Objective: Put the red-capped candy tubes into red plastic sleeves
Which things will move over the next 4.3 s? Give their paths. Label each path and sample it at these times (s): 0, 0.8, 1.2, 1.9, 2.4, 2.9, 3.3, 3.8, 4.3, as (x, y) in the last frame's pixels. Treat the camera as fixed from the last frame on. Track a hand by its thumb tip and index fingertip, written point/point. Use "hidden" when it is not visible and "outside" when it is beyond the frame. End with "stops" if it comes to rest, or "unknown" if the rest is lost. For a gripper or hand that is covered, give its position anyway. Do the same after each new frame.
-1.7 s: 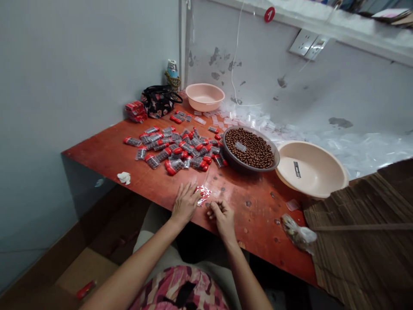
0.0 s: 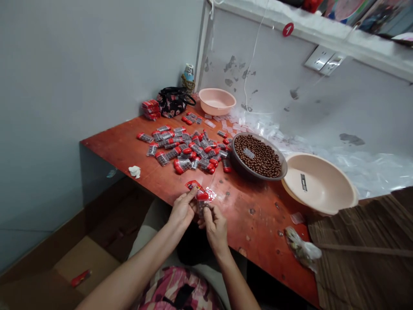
red plastic sleeve: (210, 195) (210, 195) (210, 195) (210, 195) (218, 196) (209, 196) (190, 188) (181, 185) (196, 186)
red-capped candy tube: (226, 164) (226, 164) (226, 164) (226, 164) (226, 164) (221, 173) (216, 180) (206, 194) (200, 201)
left hand: (197, 189)/(196, 192) (204, 196)/(205, 202) (201, 197)/(203, 202) (201, 210)/(200, 194) (208, 202)/(210, 192) (205, 197)/(205, 200) (190, 189)/(189, 192) (181, 186)/(180, 185) (195, 186)/(195, 190)
right hand: (207, 208)/(203, 207) (208, 207)/(205, 206) (207, 206)/(206, 200) (219, 203)/(217, 204) (217, 194)/(219, 189) (222, 172)/(218, 168) (224, 182)/(217, 175) (207, 200)/(205, 203) (198, 209)/(197, 213)

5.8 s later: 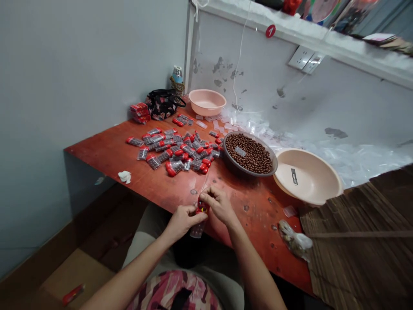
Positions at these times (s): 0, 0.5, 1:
red plastic sleeve: (201, 209) (192, 190) (193, 189)
red-capped candy tube: (198, 226) (194, 208) (195, 204)
left hand: (205, 213)/(201, 220) (192, 194)/(196, 201) (197, 197)/(197, 200)
right hand: (205, 194)/(204, 195) (198, 210)/(199, 206) (199, 211)/(199, 207)

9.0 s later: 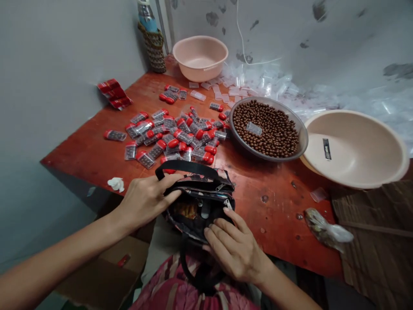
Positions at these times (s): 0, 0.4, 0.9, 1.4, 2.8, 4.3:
black floral handbag: (199, 207) (193, 210) (193, 211) (194, 211) (203, 207) (173, 132)
left hand: (178, 190)/(184, 178) (182, 181)/(187, 175) (178, 177)/(182, 173) (174, 180)/(179, 172) (176, 219)/(183, 205) (145, 98)/(156, 92)
right hand: (210, 246)/(204, 234) (207, 209)/(201, 199) (195, 214)/(192, 207) (192, 207)/(189, 202) (243, 200)/(238, 189) unknown

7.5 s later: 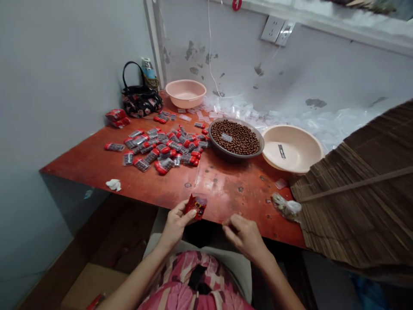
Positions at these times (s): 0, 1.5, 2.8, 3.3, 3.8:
red plastic sleeve: (196, 207) (206, 202) (193, 199) (191, 190) (189, 182)
red plastic sleeve: hidden hidden (176, 186) (106, 132) (101, 125)
left hand: (196, 211)/(196, 201) (208, 205)/(209, 196) (184, 191)/(196, 193) (114, 136)/(116, 139) (103, 118)/(96, 125)
right hand: (227, 225)/(228, 227) (218, 204)/(215, 198) (200, 190)/(198, 194) unknown

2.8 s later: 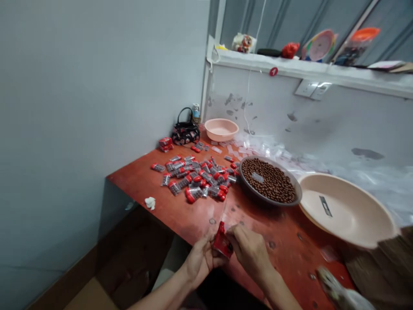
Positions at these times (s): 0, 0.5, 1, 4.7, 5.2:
red plastic sleeve: (223, 244) (221, 230) (219, 220) hidden hidden
red plastic sleeve: (221, 230) (162, 158) (156, 150) (179, 170) (179, 170)
left hand: (215, 231)/(226, 236) (164, 160)/(164, 163) (160, 145)/(153, 149) (238, 226)/(234, 242) (235, 226)/(235, 242)

